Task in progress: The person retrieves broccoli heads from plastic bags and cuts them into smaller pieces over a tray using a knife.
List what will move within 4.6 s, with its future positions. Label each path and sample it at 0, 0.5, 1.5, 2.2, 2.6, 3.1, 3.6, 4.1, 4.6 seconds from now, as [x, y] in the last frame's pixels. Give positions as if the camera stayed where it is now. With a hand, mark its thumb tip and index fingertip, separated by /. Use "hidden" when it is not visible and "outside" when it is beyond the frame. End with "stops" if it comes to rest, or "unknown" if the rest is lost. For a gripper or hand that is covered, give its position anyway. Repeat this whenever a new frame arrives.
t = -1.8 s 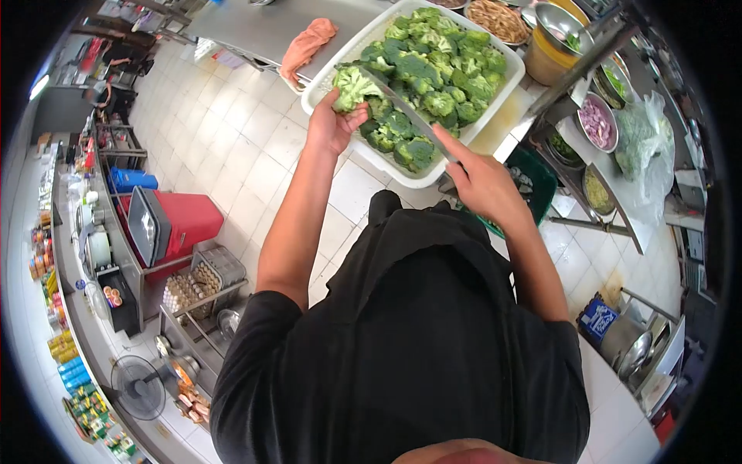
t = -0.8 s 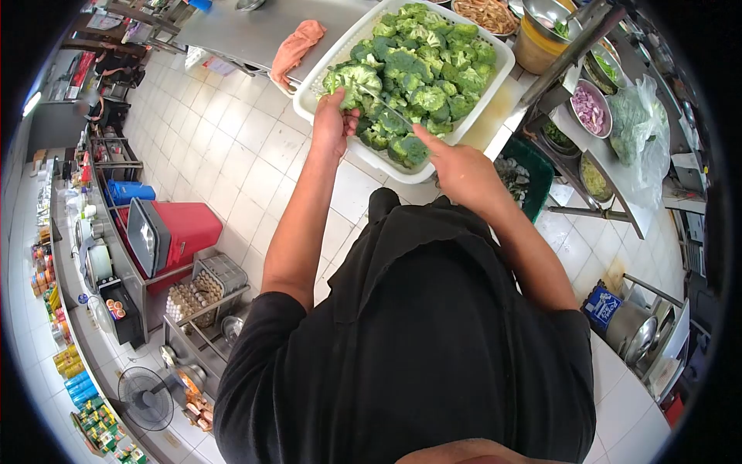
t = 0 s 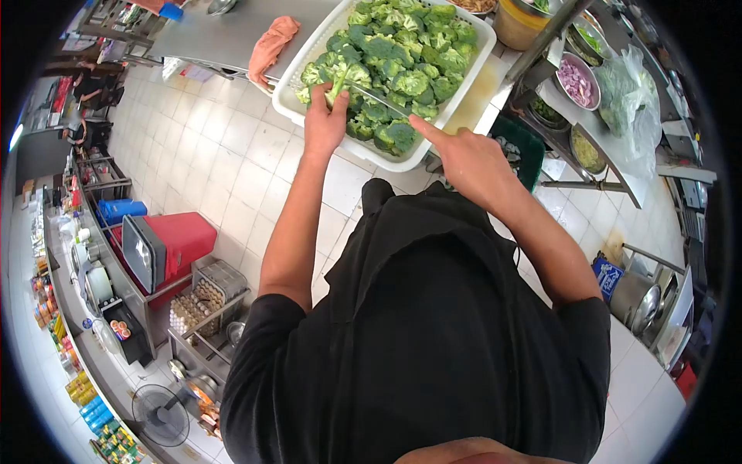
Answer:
large kitchen knife with black handle: [403, 113] [430, 116] [394, 117] [426, 118] [416, 128] [403, 114] [395, 106] [411, 104] [425, 113]
partly trimmed broccoli stalk: [343, 79] [339, 81] [319, 84] [328, 86] [325, 83] [325, 81] [320, 83] [328, 85] [315, 92]
left hand: [346, 94]/[330, 88] [324, 83]/[326, 86] [299, 89]/[321, 89] [316, 91]/[319, 96] [307, 88]/[324, 92] [307, 89]/[326, 96] [301, 90]/[324, 91] [312, 91]/[334, 95] [298, 100]/[317, 104]
right hand: [448, 153]/[417, 118] [455, 153]/[439, 111] [444, 163]/[414, 133] [451, 155]/[440, 120] [449, 175]/[433, 139] [445, 153]/[426, 122] [439, 148]/[421, 124] [451, 142]/[429, 119] [459, 159]/[449, 124]

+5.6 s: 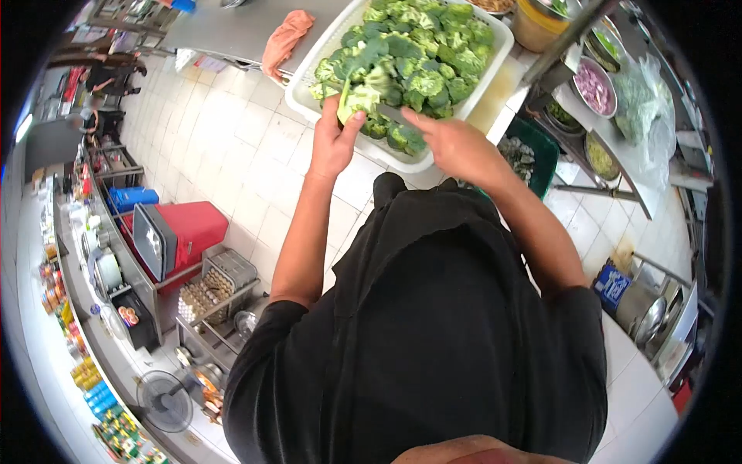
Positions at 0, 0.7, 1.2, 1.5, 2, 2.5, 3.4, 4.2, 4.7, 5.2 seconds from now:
large kitchen knife with black handle: [398, 116] [578, 142] [617, 181] [592, 154] [563, 139] [561, 213] [637, 230] [644, 254] stops
partly trimmed broccoli stalk: [361, 100] [423, 72] [567, 148] hidden hidden hidden hidden hidden hidden hidden
whole broccoli head: hidden hidden hidden hidden hidden hidden hidden [651, 141] [651, 144] [666, 162]
left hand: [362, 110]/[349, 96] [425, 89]/[411, 66] [541, 143]/[557, 110] [439, 94]/[424, 53] [449, 76]/[421, 31] [451, 80]/[425, 33] [639, 153]/[647, 143] [641, 146]/[651, 130] [642, 146]/[648, 134] [650, 166]/[662, 167]
right hand: [431, 138]/[405, 110] [578, 178]/[590, 145] [606, 217]/[623, 197] [591, 199]/[602, 171] [571, 191]/[578, 155] [553, 255]/[574, 225] [626, 256]/[635, 240] [635, 274]/[641, 264] [634, 270]/[643, 260] [638, 269]/[644, 260]

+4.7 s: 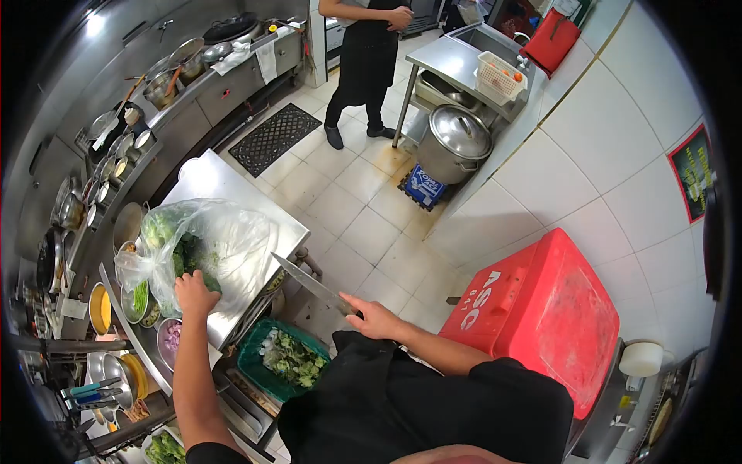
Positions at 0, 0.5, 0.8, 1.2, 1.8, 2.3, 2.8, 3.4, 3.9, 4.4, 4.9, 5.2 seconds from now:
large kitchen knife with black handle: [326, 295] [326, 287] [327, 289] [320, 289] [321, 285] [324, 278] [308, 258] [307, 268] [310, 263] [262, 424] outside outside
whole broccoli head: [205, 282] [210, 271] [203, 277] [205, 266] [212, 256] [249, 232] [245, 235] [235, 241] [177, 279] outside outside outside
left hand: [212, 295]/[198, 279] [225, 297]/[219, 277] [217, 292]/[193, 273] [226, 274]/[220, 252] [205, 253]/[193, 253] [238, 253]/[222, 244] [255, 248]/[233, 237] [227, 251]/[225, 250] [174, 301]/[169, 296] outside outside outside
right hand: [349, 319]/[341, 292] [348, 312]/[341, 287] [349, 312]/[343, 291] [343, 313]/[335, 291] [340, 307]/[335, 287] [343, 298]/[337, 279] [327, 277]/[320, 256] [326, 289]/[317, 269] [328, 289]/[324, 269] [301, 422]/[267, 420] outside outside

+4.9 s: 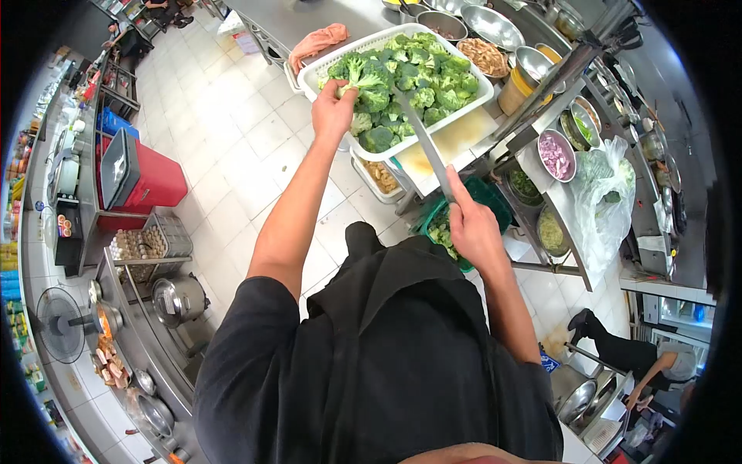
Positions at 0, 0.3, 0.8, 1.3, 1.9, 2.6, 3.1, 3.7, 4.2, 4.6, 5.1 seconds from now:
large kitchen knife with black handle: [434, 155] [408, 130] [409, 120] [379, 118] [395, 108] [393, 103] [396, 121] [397, 108] [394, 108] [421, 118] [400, 119]
whole broccoli head: [364, 79] [354, 78] [362, 77] [357, 77] [357, 82] [357, 96] [356, 85] [360, 95] [360, 94] [356, 81] [354, 75]
left hand: [355, 92]/[347, 90] [350, 92]/[344, 89] [354, 92]/[347, 89] [349, 87]/[344, 86] [340, 84]/[340, 75] [344, 93]/[347, 83] [343, 90]/[343, 73] [343, 94]/[352, 78] [344, 94]/[353, 76] [341, 81]/[343, 66] [339, 67]/[334, 67]
right hand: [456, 209]/[453, 166] [435, 172]/[424, 132] [439, 157]/[422, 119] [397, 153]/[391, 117] [425, 153]/[411, 112] [427, 128]/[402, 96] [415, 153]/[410, 121] [433, 143]/[408, 108] [420, 134]/[401, 101] [441, 155]/[436, 121] [420, 160]/[415, 122]

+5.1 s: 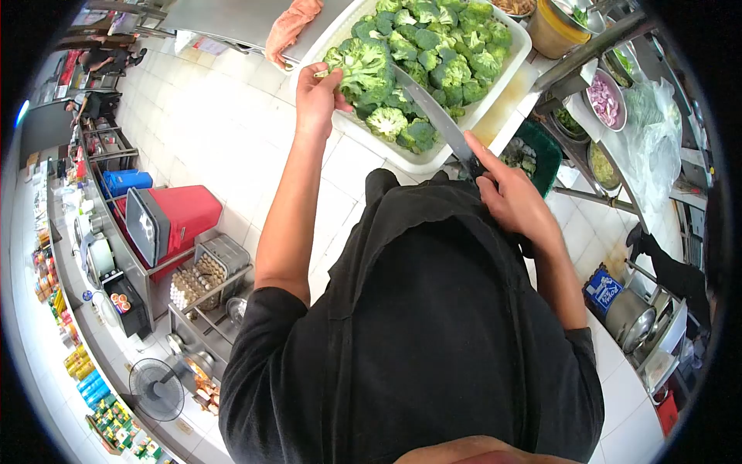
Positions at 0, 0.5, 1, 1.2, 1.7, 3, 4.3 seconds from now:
large kitchen knife with black handle: [449, 131] [454, 120] [442, 128] [436, 127] [424, 122] [412, 117] [416, 122]
left hand: [339, 69]/[330, 67] [353, 71]/[339, 63] [373, 81]/[355, 78] [375, 86]/[357, 81] [373, 86]/[354, 83] [337, 79]/[344, 79] [341, 79]/[334, 76]
right hand: [487, 183]/[469, 133] [488, 167]/[473, 118] [481, 185]/[461, 132] [480, 185]/[457, 134] [462, 162]/[434, 119] [454, 159]/[425, 117] [454, 157]/[426, 118]

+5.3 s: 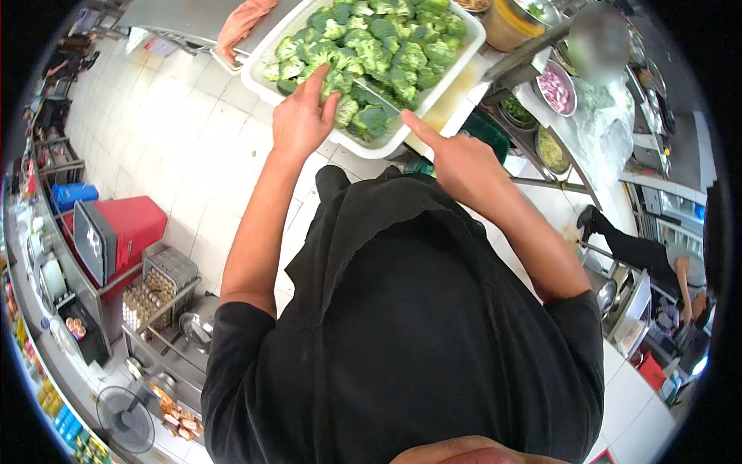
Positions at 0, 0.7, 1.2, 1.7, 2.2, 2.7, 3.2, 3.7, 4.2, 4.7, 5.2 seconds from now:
large kitchen knife with black handle: [397, 111] [408, 114] [396, 99] [420, 115] [400, 111] [381, 107] [370, 102] [383, 109] [381, 109] [374, 109] [374, 110]
whole broccoli head: [336, 73] [339, 77] [328, 79] [320, 65] [307, 60] [308, 59] [311, 62] [314, 65] [303, 62] stops
left hand: [336, 94]/[323, 66] [333, 106]/[322, 87] [330, 101]/[321, 84] [295, 65]/[291, 69] [283, 69]/[298, 72] [301, 63]/[294, 64] [292, 67]/[295, 72] [294, 68]/[297, 68] [284, 67]/[293, 73] stops
right hand: [444, 156]/[407, 113] [466, 161]/[424, 116] [441, 128]/[396, 92] [459, 167]/[443, 116] [437, 156]/[417, 110] [424, 154]/[400, 112] [414, 140]/[385, 103] [417, 136]/[394, 94] [424, 160]/[401, 117] [419, 152]/[388, 116] [416, 155]/[386, 118]

